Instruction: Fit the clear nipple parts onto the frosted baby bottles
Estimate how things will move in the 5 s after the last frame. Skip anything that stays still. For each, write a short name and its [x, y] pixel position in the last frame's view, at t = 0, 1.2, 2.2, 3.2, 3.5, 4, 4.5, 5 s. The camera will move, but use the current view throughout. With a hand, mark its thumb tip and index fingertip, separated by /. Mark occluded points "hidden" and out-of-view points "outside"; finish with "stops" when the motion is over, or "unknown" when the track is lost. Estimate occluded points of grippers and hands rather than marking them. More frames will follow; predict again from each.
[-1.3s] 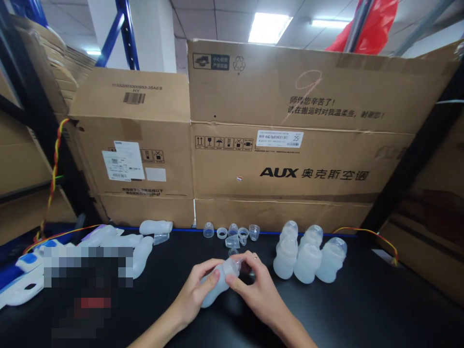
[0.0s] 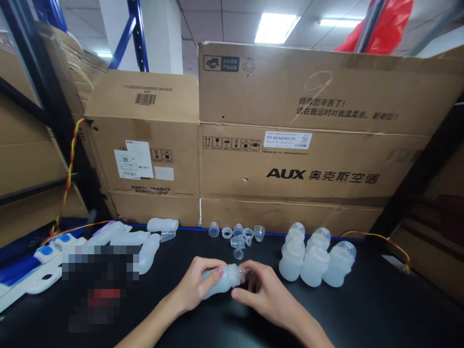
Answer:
frosted baby bottle: [217, 281] [227, 274] [220, 261] [213, 254] [211, 257] [213, 262] [237, 266] [268, 250]
clear nipple with collar: [235, 276] [244, 277] [221, 245] [226, 243] [231, 254] [233, 261] [252, 256] [266, 236]
clear dome cap: [259, 233] [259, 233] [259, 233] [244, 245] [240, 251] [240, 261] [256, 254] [267, 234]
left hand: [226, 270]/[229, 278] [230, 281]/[236, 268] [223, 268]/[224, 252] [208, 266]/[217, 241] [212, 267]/[214, 250] [215, 247]/[217, 259] [234, 295]/[232, 250] [228, 288]/[234, 268]
right hand: [232, 296]/[235, 283] [242, 259]/[245, 297] [247, 257]/[246, 238] [248, 253]/[247, 243] [248, 259]/[239, 245] [243, 271]/[236, 255] [249, 257]/[257, 241] [264, 241]/[271, 225]

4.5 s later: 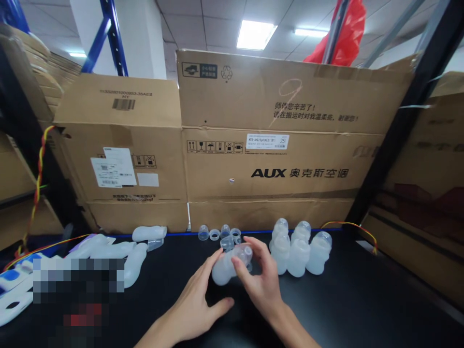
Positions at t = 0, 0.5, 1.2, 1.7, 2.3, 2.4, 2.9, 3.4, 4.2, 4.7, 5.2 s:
frosted baby bottle: [225, 268] [255, 248] [259, 246] stops
clear nipple with collar: [241, 256] [254, 235] [261, 234] stops
clear dome cap: [244, 253] [254, 233] [261, 231] stops
translucent collar ring: [215, 235] [215, 235] [215, 235] [215, 235] [214, 231] [214, 235] [214, 250] [214, 250] [223, 261] [220, 261] [219, 264]
clear silicone nipple: [246, 264] [246, 264] [248, 262] [235, 260] [234, 261] [234, 257] [229, 259] [227, 255] [224, 263] [216, 265] [211, 268]
left hand: [225, 297]/[221, 252] [219, 291]/[224, 270] [219, 292]/[225, 276] [219, 293]/[224, 275] [217, 254]/[221, 237] [217, 256]/[221, 240] [209, 251]/[209, 258] [210, 251]/[207, 248] [221, 269]/[223, 259] [223, 273]/[220, 258] [225, 277]/[224, 265]
right hand: [237, 258]/[244, 240] [251, 240]/[258, 224] [244, 251]/[238, 242] [235, 261]/[237, 263] [229, 258]/[226, 259] [230, 256]/[227, 257] [225, 265]/[225, 257] [227, 259]/[225, 249] [221, 267]/[223, 245] [225, 293]/[230, 238] [224, 304]/[223, 243]

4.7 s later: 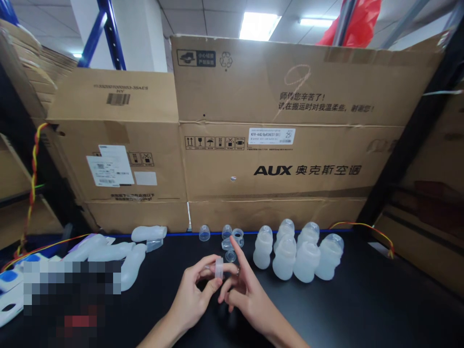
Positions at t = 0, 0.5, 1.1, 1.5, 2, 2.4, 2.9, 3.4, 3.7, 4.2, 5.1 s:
frosted baby bottle: [131, 266] [131, 266] [122, 269] [127, 268] [193, 258] [210, 274] [208, 277] [207, 281] [209, 283] [209, 279] [210, 285]
translucent collar ring: [219, 268] [219, 270] [222, 273] [223, 273] [227, 262] [226, 267] [224, 274] [224, 278] [227, 277] [221, 272] [221, 279]
clear silicone nipple: [217, 269] [212, 272] [214, 272] [216, 266] [231, 263] [232, 264] [232, 269] [233, 274] [236, 271] [230, 264] [232, 273]
left hand: [223, 278]/[221, 261] [226, 283]/[225, 268] [151, 248]/[151, 234] [148, 253]/[154, 238] [199, 258]/[204, 243] [217, 278]/[221, 262] [219, 290]/[219, 266] [221, 295]/[221, 270] [222, 291]/[225, 272] [224, 287]/[222, 271] [225, 299]/[224, 270]
right hand: [226, 301]/[232, 240] [224, 313]/[224, 245] [217, 290]/[219, 264] [217, 284]/[222, 266] [224, 267]/[229, 261] [222, 277]/[225, 261] [224, 285]/[220, 263] [221, 291]/[221, 271] [218, 282]/[236, 287] [223, 281]/[235, 293] [229, 280]/[229, 265]

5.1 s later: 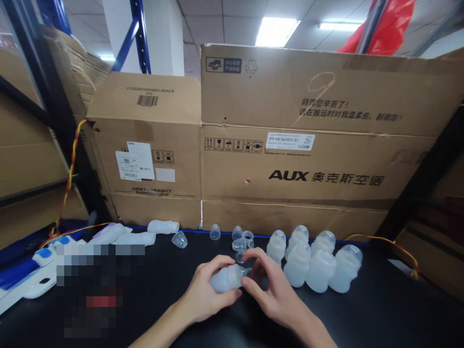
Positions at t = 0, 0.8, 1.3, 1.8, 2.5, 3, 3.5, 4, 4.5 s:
frosted baby bottle: [223, 280] [208, 254] [208, 252] [209, 254] [209, 255] [213, 263] [222, 280] [234, 254] [260, 267]
translucent collar ring: [236, 276] [217, 248] [217, 247] [219, 249] [219, 249] [223, 259] [234, 277] [255, 253] [256, 248]
clear silicone nipple: [245, 272] [222, 243] [223, 242] [225, 245] [224, 245] [228, 259] [242, 277] [263, 252] [255, 242]
clear dome cap: [239, 245] [239, 245] [246, 243] [245, 243] [233, 252] [238, 258] [243, 278] [263, 252] [256, 244]
clear silicone nipple: [240, 257] [240, 257] [241, 257] [233, 277] [233, 277] [233, 277] [233, 277] [233, 277] hidden
left hand: [237, 296]/[236, 268] [218, 251]/[218, 253] [217, 253]/[216, 250] [219, 256]/[216, 249] [218, 256]/[215, 249] [223, 269]/[221, 257] [232, 284]/[231, 265] [227, 273]/[227, 243] [234, 296]/[240, 268]
right hand: [243, 278]/[242, 263] [238, 268]/[234, 246] [245, 263]/[239, 263] [238, 264]/[234, 251] [232, 275]/[227, 262] [245, 269]/[242, 271] [235, 283]/[233, 271] [255, 257]/[258, 241] [256, 255]/[263, 235]

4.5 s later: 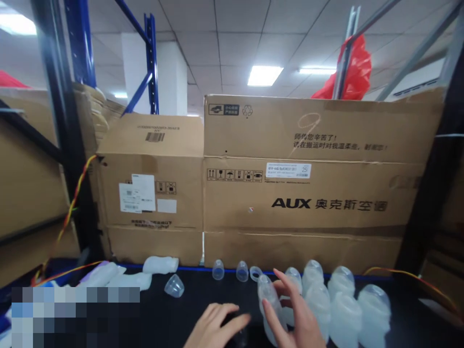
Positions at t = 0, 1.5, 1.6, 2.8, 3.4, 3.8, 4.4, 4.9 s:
translucent collar ring: [266, 290] [280, 291] stops
clear silicone nipple: [264, 281] [280, 283] stops
clear dome cap: [265, 285] [280, 286] stops
translucent collar ring: [256, 274] [249, 273] hidden hidden hidden [233, 308] [217, 301] [219, 310]
clear silicone nipple: hidden [203, 294] [201, 293] [200, 290] [208, 305] [212, 310] [211, 301] [213, 310]
clear dome cap: [242, 272] [237, 273] [229, 278] [227, 288] [221, 284] stops
left hand: outside/[249, 319] [207, 288]/[209, 297] [206, 285]/[208, 292] [198, 285]/[194, 284] [211, 302]/[206, 294] [214, 307]/[210, 298] [212, 300]/[216, 287] [216, 310]/[219, 300]
right hand: [267, 301]/[273, 274] [235, 293]/[238, 267] [233, 296]/[234, 268] [227, 295]/[230, 272] [233, 310]/[232, 277] [242, 279]/[237, 274] [224, 291]/[215, 292] [207, 316]/[208, 310]

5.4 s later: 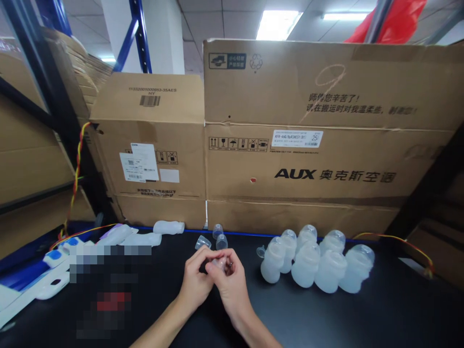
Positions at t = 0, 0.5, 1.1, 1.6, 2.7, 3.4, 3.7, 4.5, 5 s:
frosted baby bottle: [143, 240] [143, 240] [164, 234] [205, 258] [212, 267] [208, 269] [209, 262] [208, 275] [212, 260]
translucent collar ring: [220, 263] [226, 258] [216, 256] [220, 253] [227, 262] [218, 253] [219, 256] [221, 262] [224, 252]
clear silicone nipple: [219, 262] [227, 257] [223, 257] [226, 253] hidden [223, 247] [224, 254] [225, 259] [229, 248]
left hand: [222, 261]/[222, 260] [213, 254]/[216, 244] [173, 234]/[171, 226] [215, 261]/[216, 252] [222, 280]/[224, 269] [212, 246]/[214, 262] [223, 267]/[219, 263] [222, 264]/[219, 278] [216, 265]/[220, 252]
right hand: [207, 266]/[215, 261] [216, 255]/[224, 252] [211, 267]/[218, 249] [216, 259]/[220, 250] [216, 258]/[223, 268] [225, 253]/[223, 238] [224, 253]/[222, 253] [225, 258]/[229, 267] [219, 257]/[225, 256]

